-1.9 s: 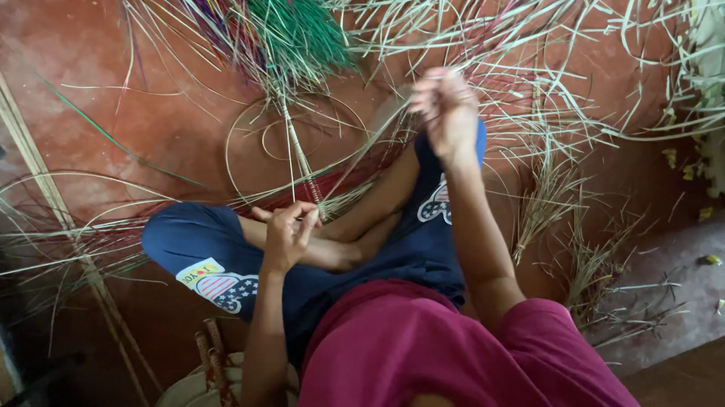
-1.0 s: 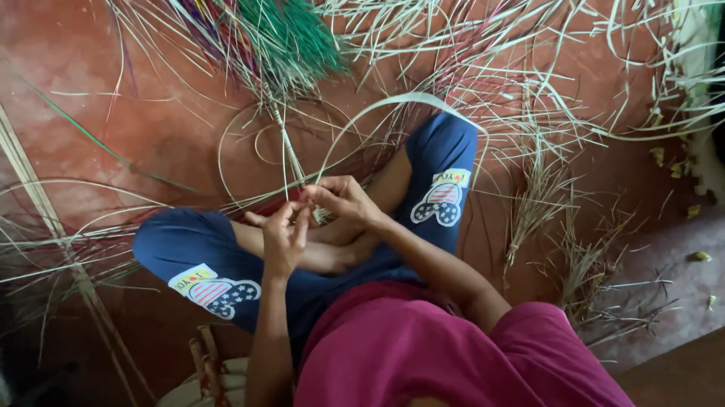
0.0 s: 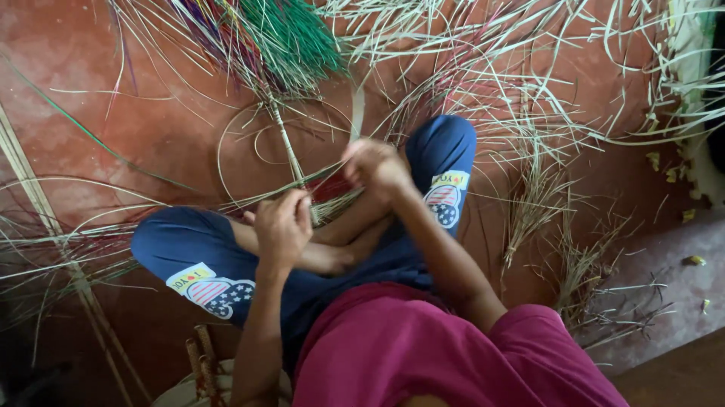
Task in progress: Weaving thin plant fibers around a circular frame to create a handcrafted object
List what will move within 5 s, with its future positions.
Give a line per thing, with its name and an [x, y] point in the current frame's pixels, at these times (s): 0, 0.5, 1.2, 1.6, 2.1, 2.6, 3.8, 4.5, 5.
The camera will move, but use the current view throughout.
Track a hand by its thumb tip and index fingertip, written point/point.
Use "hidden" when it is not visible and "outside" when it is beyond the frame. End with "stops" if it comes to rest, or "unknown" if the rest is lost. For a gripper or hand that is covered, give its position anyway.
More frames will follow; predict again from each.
pale plant fiber strip: [331, 175] [357, 150] [314, 164] [312, 178] [309, 177] [248, 186] [247, 197] [253, 194] [257, 194]
left hand: [307, 197]/[308, 195] [261, 205]/[262, 205] [288, 174]/[294, 168] [297, 180]/[298, 177] [294, 181]/[295, 175] [187, 184]/[154, 185] [265, 179]/[263, 179] [290, 184]/[291, 177] [297, 172]/[297, 169]
right hand: [352, 154]/[345, 160] [483, 81]/[472, 79] [326, 155]/[324, 156] [318, 167]/[333, 163] [315, 168]/[327, 164] [300, 171]/[308, 150] [302, 173]/[309, 160] [300, 171]/[306, 158] [303, 167]/[304, 157]

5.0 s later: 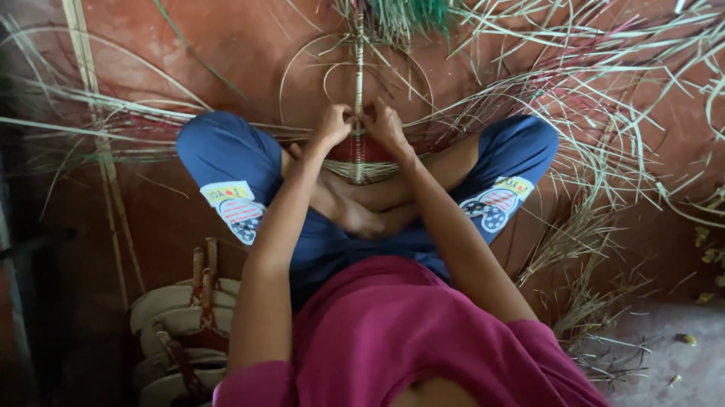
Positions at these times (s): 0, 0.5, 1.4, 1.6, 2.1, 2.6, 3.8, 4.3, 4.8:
pale plant fiber strip: hidden hidden [412, 120] [452, 107] [375, 126] [388, 127] [297, 75] [331, 84] [296, 74]
left hand: [354, 119]/[355, 116] [357, 118]/[356, 114] [401, 108]/[411, 99] [389, 127]/[394, 125] [371, 125]/[374, 135] [372, 130]/[375, 135] [319, 110]/[318, 116] [158, 89]/[163, 103] [332, 100]/[336, 97]
right hand: [361, 116]/[366, 106] [417, 59]/[411, 54] [423, 131]/[427, 137] [602, 108]/[602, 103] [383, 133]/[379, 128] [406, 106]/[406, 109] [336, 126]/[332, 116] [501, 100]/[503, 85] [495, 120]/[506, 107]

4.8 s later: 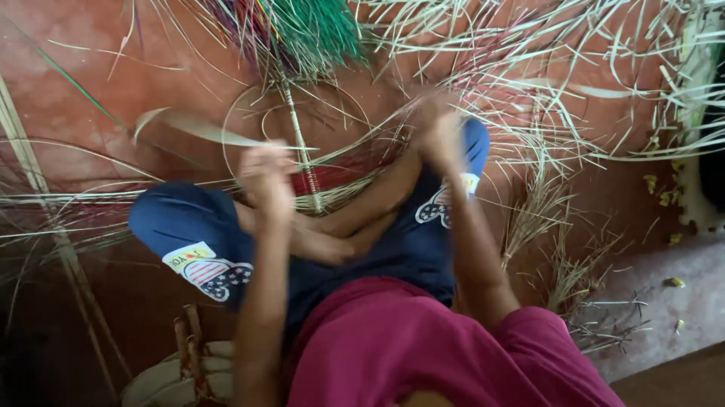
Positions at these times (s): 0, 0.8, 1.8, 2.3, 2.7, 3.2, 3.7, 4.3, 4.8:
pale plant fiber strip: [227, 137] [295, 127] [318, 157] [311, 164] [308, 157] [268, 162] [261, 162] [244, 170] [241, 173]
left hand: [261, 152]/[265, 148] [331, 147]/[332, 150] [304, 156]/[309, 158] [303, 161]/[308, 161] [298, 157]/[304, 153] [241, 167]/[231, 162] [206, 148]/[192, 140] [200, 180]/[194, 172] [176, 152]/[172, 146]
right hand: [422, 132]/[428, 119] [315, 150]/[303, 133] [321, 156]/[318, 153] [312, 161]/[314, 159] [307, 153]/[318, 153] [309, 155]/[317, 154] stops

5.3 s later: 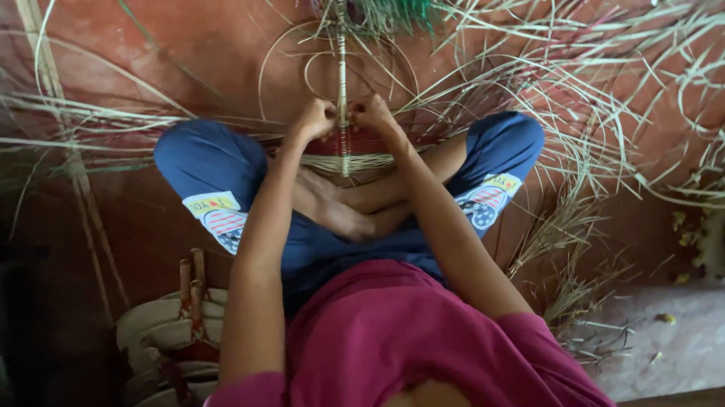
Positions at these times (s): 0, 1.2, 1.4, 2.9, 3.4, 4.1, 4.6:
pale plant fiber strip: [328, 122] [369, 131] [376, 121] hidden hidden hidden hidden
pale plant fiber strip: hidden hidden hidden [311, 68] [369, 119] [380, 111] [361, 116]
left hand: [336, 118]/[340, 115] [340, 124]/[336, 125] [340, 125]/[336, 125] [325, 96]/[322, 92] [357, 110]/[357, 112] [342, 119]/[342, 117] [355, 125]/[361, 129]
right hand: [349, 116]/[348, 115] [383, 149]/[391, 155] [403, 120]/[412, 123] [319, 24]/[317, 43] [374, 148]/[363, 150] [442, 86]/[428, 93] [368, 127]/[360, 118]

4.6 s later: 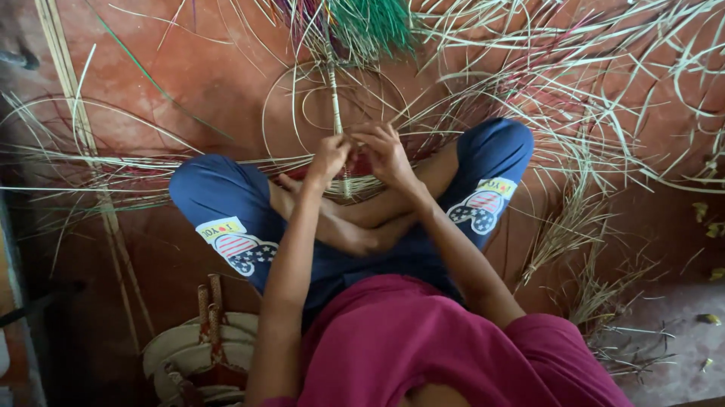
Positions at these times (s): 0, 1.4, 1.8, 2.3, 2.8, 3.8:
pale plant fiber strip: [353, 138] [378, 108] [392, 86] [352, 142] [354, 147] [329, 154]
left hand: [351, 147]/[358, 150] [310, 126]/[304, 131] [300, 124]/[296, 140] [349, 145]/[350, 145] [337, 149]/[336, 145] [317, 149]/[314, 146]
right hand: [359, 147]/[350, 139] [500, 83]/[481, 85] [490, 91]/[485, 83] [348, 143]/[357, 145] [363, 138]/[372, 140] [342, 158]/[349, 137]

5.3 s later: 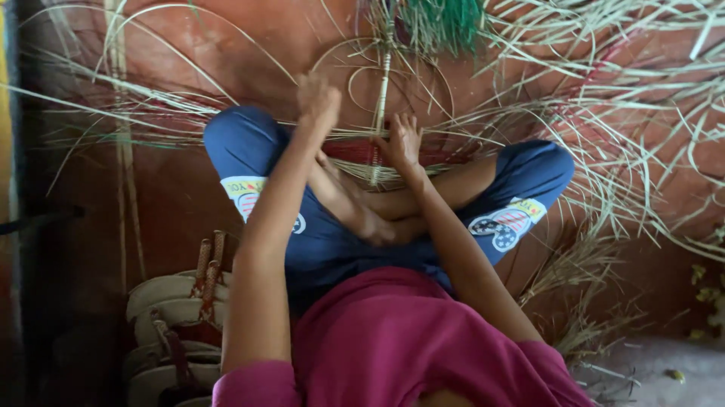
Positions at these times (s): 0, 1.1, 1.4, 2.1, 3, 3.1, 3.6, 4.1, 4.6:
pale plant fiber strip: hidden hidden hidden [472, 133] [394, 114] [384, 110] [415, 131] [428, 131] [324, 108]
left hand: [332, 100]/[326, 92] [374, 120]/[374, 114] [380, 112]/[379, 104] [398, 146]/[400, 145] [350, 124]/[348, 131] [333, 115]/[330, 125] [404, 131]/[405, 131] [426, 137]/[424, 136] [306, 104]/[308, 115]
right hand: [374, 142]/[387, 122] [424, 91]/[425, 86] [425, 82]/[427, 80] [588, 109]/[590, 98] [544, 108]/[543, 92] [558, 101]/[558, 94] [473, 110]/[460, 111] [442, 135]/[431, 128] [660, 159]/[673, 163]

